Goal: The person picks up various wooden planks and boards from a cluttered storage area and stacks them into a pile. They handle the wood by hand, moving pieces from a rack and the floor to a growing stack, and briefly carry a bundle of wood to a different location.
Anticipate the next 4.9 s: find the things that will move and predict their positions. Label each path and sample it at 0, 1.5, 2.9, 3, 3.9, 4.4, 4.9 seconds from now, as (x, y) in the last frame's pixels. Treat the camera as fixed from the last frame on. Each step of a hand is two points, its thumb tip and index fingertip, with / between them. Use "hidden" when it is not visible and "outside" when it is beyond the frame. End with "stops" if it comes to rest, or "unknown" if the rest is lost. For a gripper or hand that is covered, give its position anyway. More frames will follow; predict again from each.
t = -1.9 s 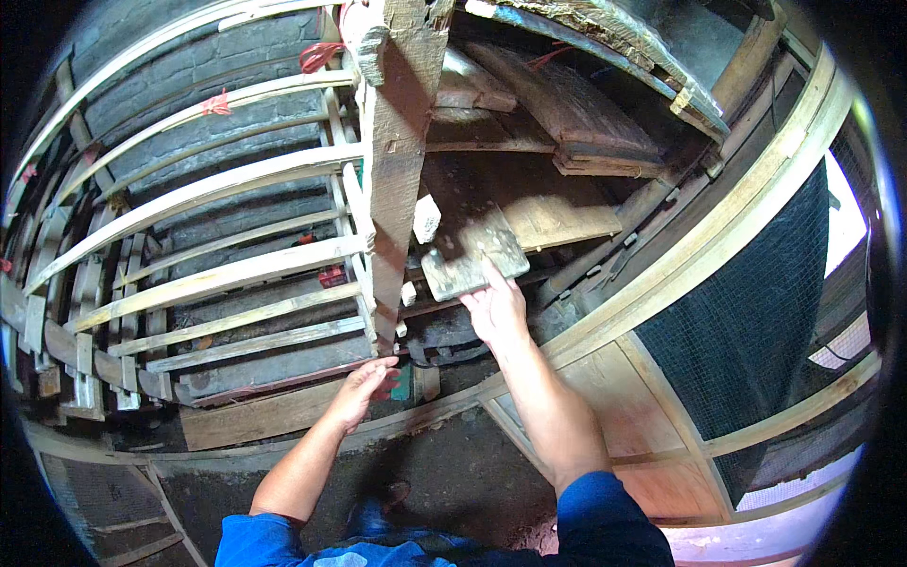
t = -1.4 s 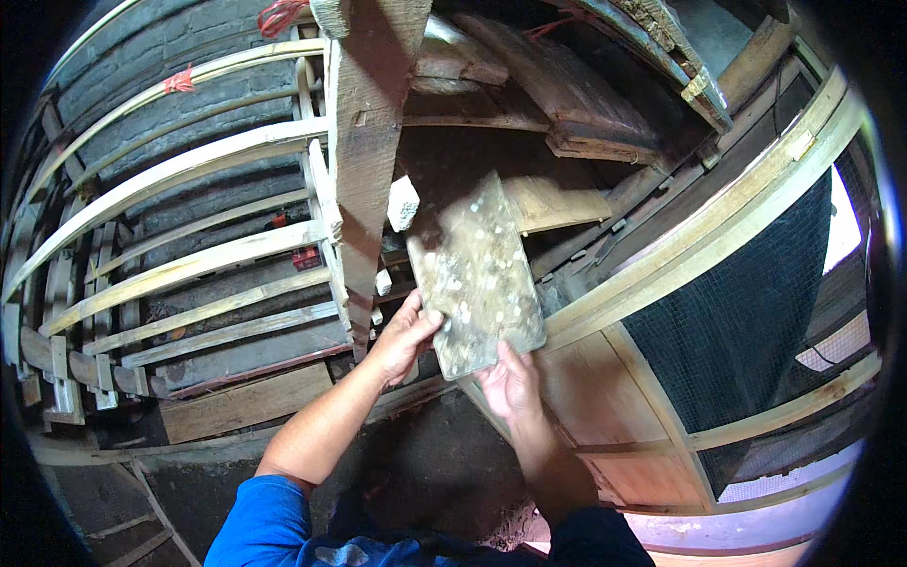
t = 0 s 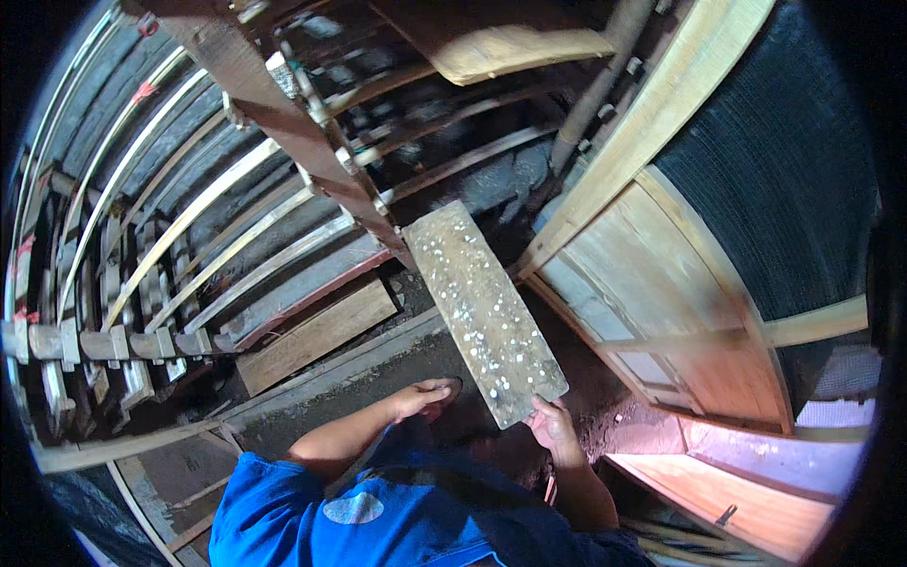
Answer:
narrow white-speckled plank: (482, 312) (350, 130) stops
wide tan wooden board: (496, 35) (496, 35) (511, 178) (506, 189) (504, 436) (508, 458) (493, 476)
left hand: (450, 391)/(449, 382) (356, 419)/(355, 419) (382, 374)/(383, 377) (371, 368)/(371, 369) (394, 319)/(392, 312) (403, 317)/(406, 304) (405, 328)/(410, 312)
right hand: (537, 398)/(537, 381) (508, 136)/(489, 152) (524, 301)/(515, 278) (531, 311)/(527, 276) (477, 470)/(488, 463) (483, 495)/(491, 486) (477, 512)/(479, 510)

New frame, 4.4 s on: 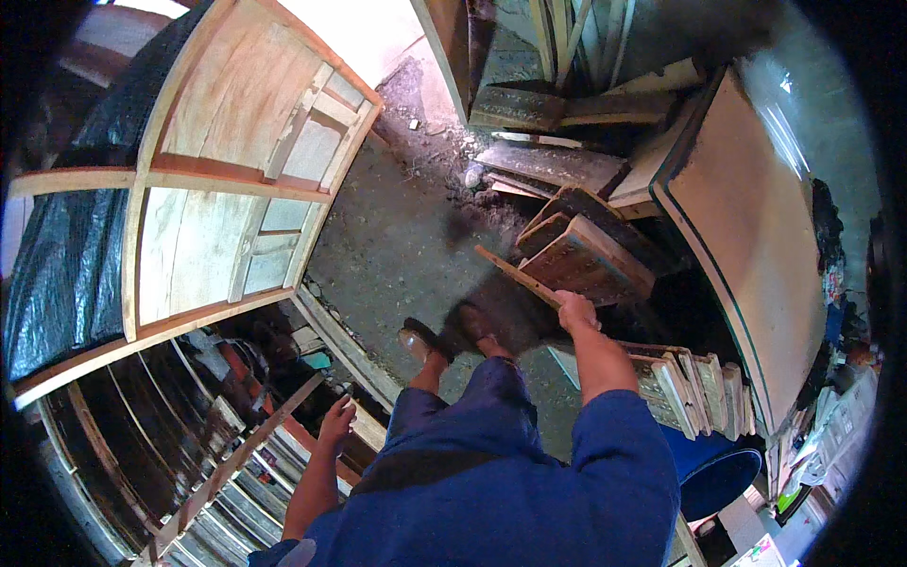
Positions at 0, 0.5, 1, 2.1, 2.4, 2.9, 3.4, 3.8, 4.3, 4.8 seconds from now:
wide tan wooden board: (522, 278) (554, 282) (554, 273) hidden hidden hidden hidden hidden hidden hidden
left hand: (354, 406)/(348, 397) (352, 415)/(345, 403) (363, 427)/(356, 416) (469, 491)/(479, 486) (484, 507)/(491, 500) (514, 514)/(525, 506) (514, 517)/(521, 507) (559, 508)/(562, 498) (596, 472)/(595, 468) (582, 500)/(580, 495)
right hand: (566, 307)/(558, 295) (598, 301)/(597, 296) (566, 297)/(590, 271) (415, 324)/(421, 309) (370, 426)/(363, 411) (373, 400)/(371, 388) (376, 437)/(371, 436) (418, 558)/(420, 542) (399, 554)/(405, 556) (414, 562)/(413, 561)

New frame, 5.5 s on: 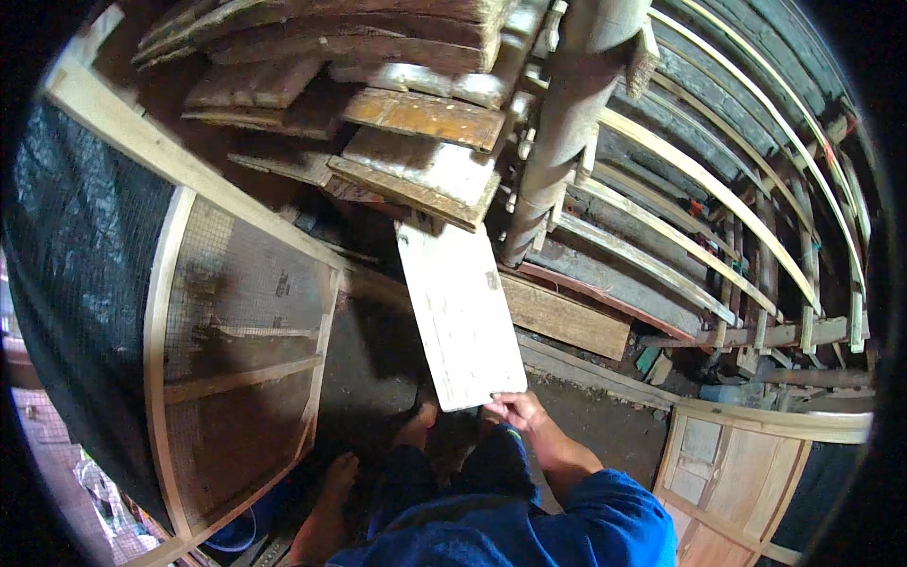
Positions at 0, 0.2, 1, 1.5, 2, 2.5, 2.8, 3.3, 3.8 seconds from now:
white plank: (456, 305) (491, 344) (588, 275) (596, 250) (595, 263) stops
dark speckled board with wooden edge: hidden hidden hidden hidden hidden (413, 203) (399, 211) (390, 231) (384, 263)
left hand: (356, 459)/(353, 454) (354, 456)/(353, 452) (357, 454)/(357, 450) (383, 471)/(373, 463) (381, 466)/(386, 465) (372, 476)/(373, 472) (370, 474)/(370, 468) (360, 456)/(362, 448) (332, 397)/(344, 390)
right hand: (497, 394)/(491, 382) (521, 432)/(516, 420) (575, 332)/(575, 327) (596, 303)/(595, 301) (494, 268)/(491, 274) (420, 178)/(416, 182) (405, 197)/(391, 197) (440, 286)/(438, 286) (437, 334)/(435, 333)

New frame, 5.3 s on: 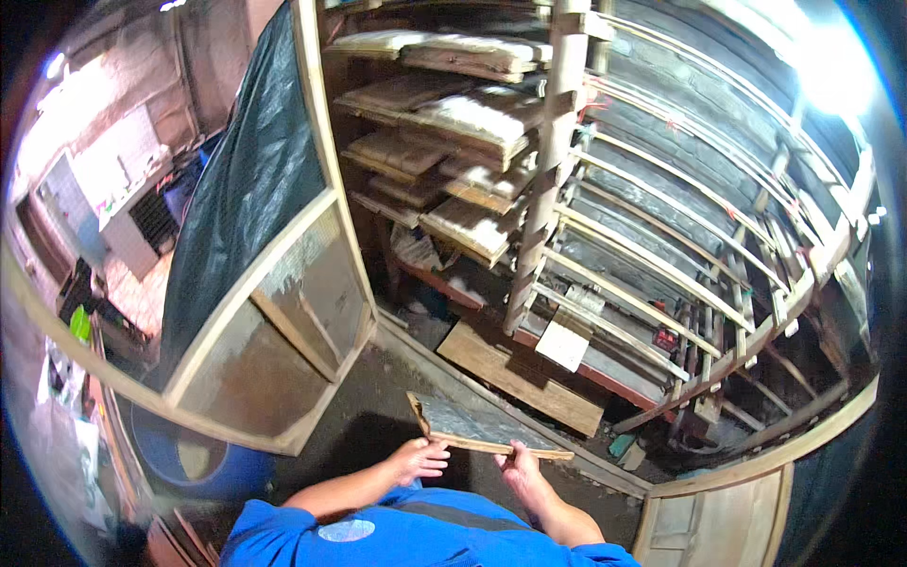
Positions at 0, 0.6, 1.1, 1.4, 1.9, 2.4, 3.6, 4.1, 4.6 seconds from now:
dark speckled board with wooden edge: (485, 430) (548, 496) (526, 482) (517, 476) (525, 473) (534, 489) (548, 537) (555, 541) (557, 543)
mesh door with tarp and brown panel: (248, 283) (248, 283) (251, 279) (262, 284) (295, 292) (326, 293) (356, 270) (384, 224) (430, 227)
left hand: (443, 444)/(444, 447) (139, 415)/(126, 448) (123, 403)/(128, 399) (138, 436)/(150, 429) (222, 471)/(199, 451) (310, 478)/(267, 428) (508, 413)/(474, 341) (582, 338)/(563, 271) (607, 290)/(589, 234)
right hand: (511, 442)/(510, 443) (559, 497)/(554, 502) (542, 486)/(539, 491) (529, 479)/(528, 483) (537, 476)/(536, 481) (544, 495)/(543, 499) (563, 545)/(558, 549) (566, 548)/(562, 553) (568, 552)/(564, 560)

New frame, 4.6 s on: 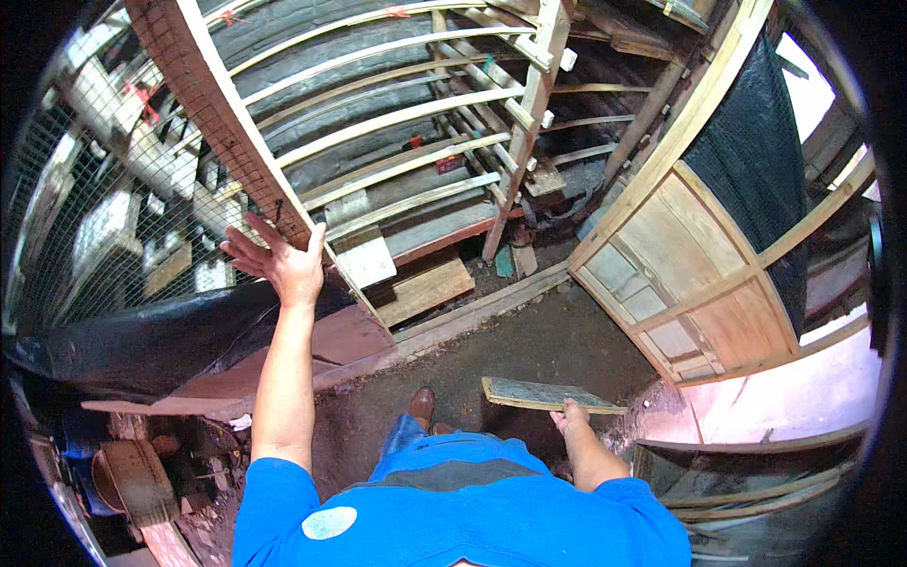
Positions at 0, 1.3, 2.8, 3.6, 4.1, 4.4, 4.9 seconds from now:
dark speckled board with wooden edge: (550, 395) (535, 402) (575, 431) (541, 457) (521, 485) (523, 488) (542, 482)
mesh door with tarp and brown panel: (184, 319) (206, 311) hidden hidden hidden hidden hidden
left hand: (323, 228)/(246, 215) (332, 238)/(266, 224) (594, 401)/(594, 397) (565, 439)/(571, 440) (547, 479)/(551, 484) (548, 485)/(550, 489) (543, 488)/(556, 496)
right hand: (565, 398)/(570, 402) (553, 404)/(557, 407) (590, 503)/(601, 507) (441, 523)/(436, 529) (362, 500)/(360, 505) (370, 499)/(367, 503) (393, 509)/(388, 511)

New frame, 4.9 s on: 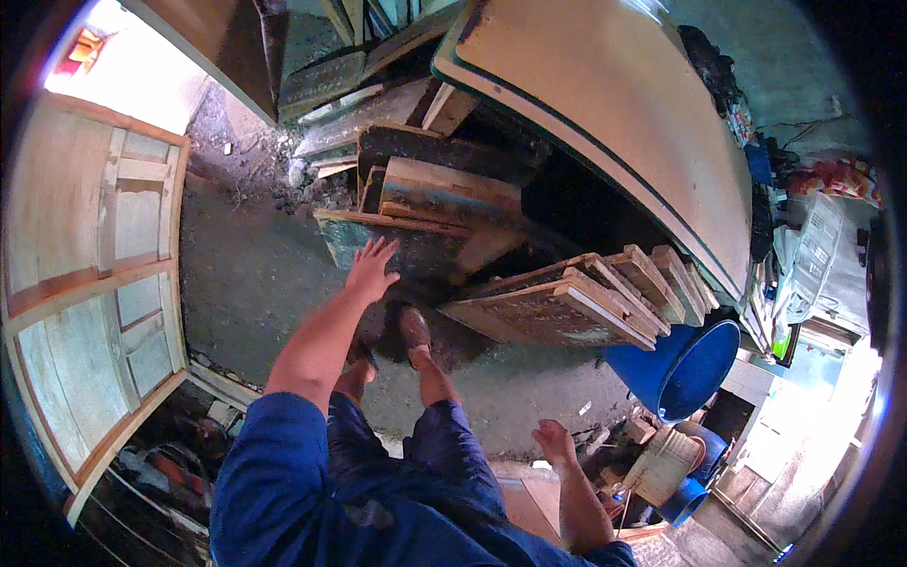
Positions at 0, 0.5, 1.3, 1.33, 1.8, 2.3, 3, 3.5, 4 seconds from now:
mesh door with tarp and pale wood panels: hidden hidden hidden hidden hidden hidden hidden (45, 393) (69, 425)
left hand: (395, 277)/(395, 244) (321, 378)/(310, 356) (297, 367)/(281, 345) (283, 367)/(268, 347) (85, 358)/(69, 359) unknown
right hand: (533, 433)/(539, 424) (543, 422)/(547, 419) (549, 387)/(549, 383) (550, 378)/(551, 373) (531, 291)/(534, 287) (503, 267)/(498, 270) (367, 274)/(380, 247) (142, 207)/(110, 96) (112, 237)/(75, 103)

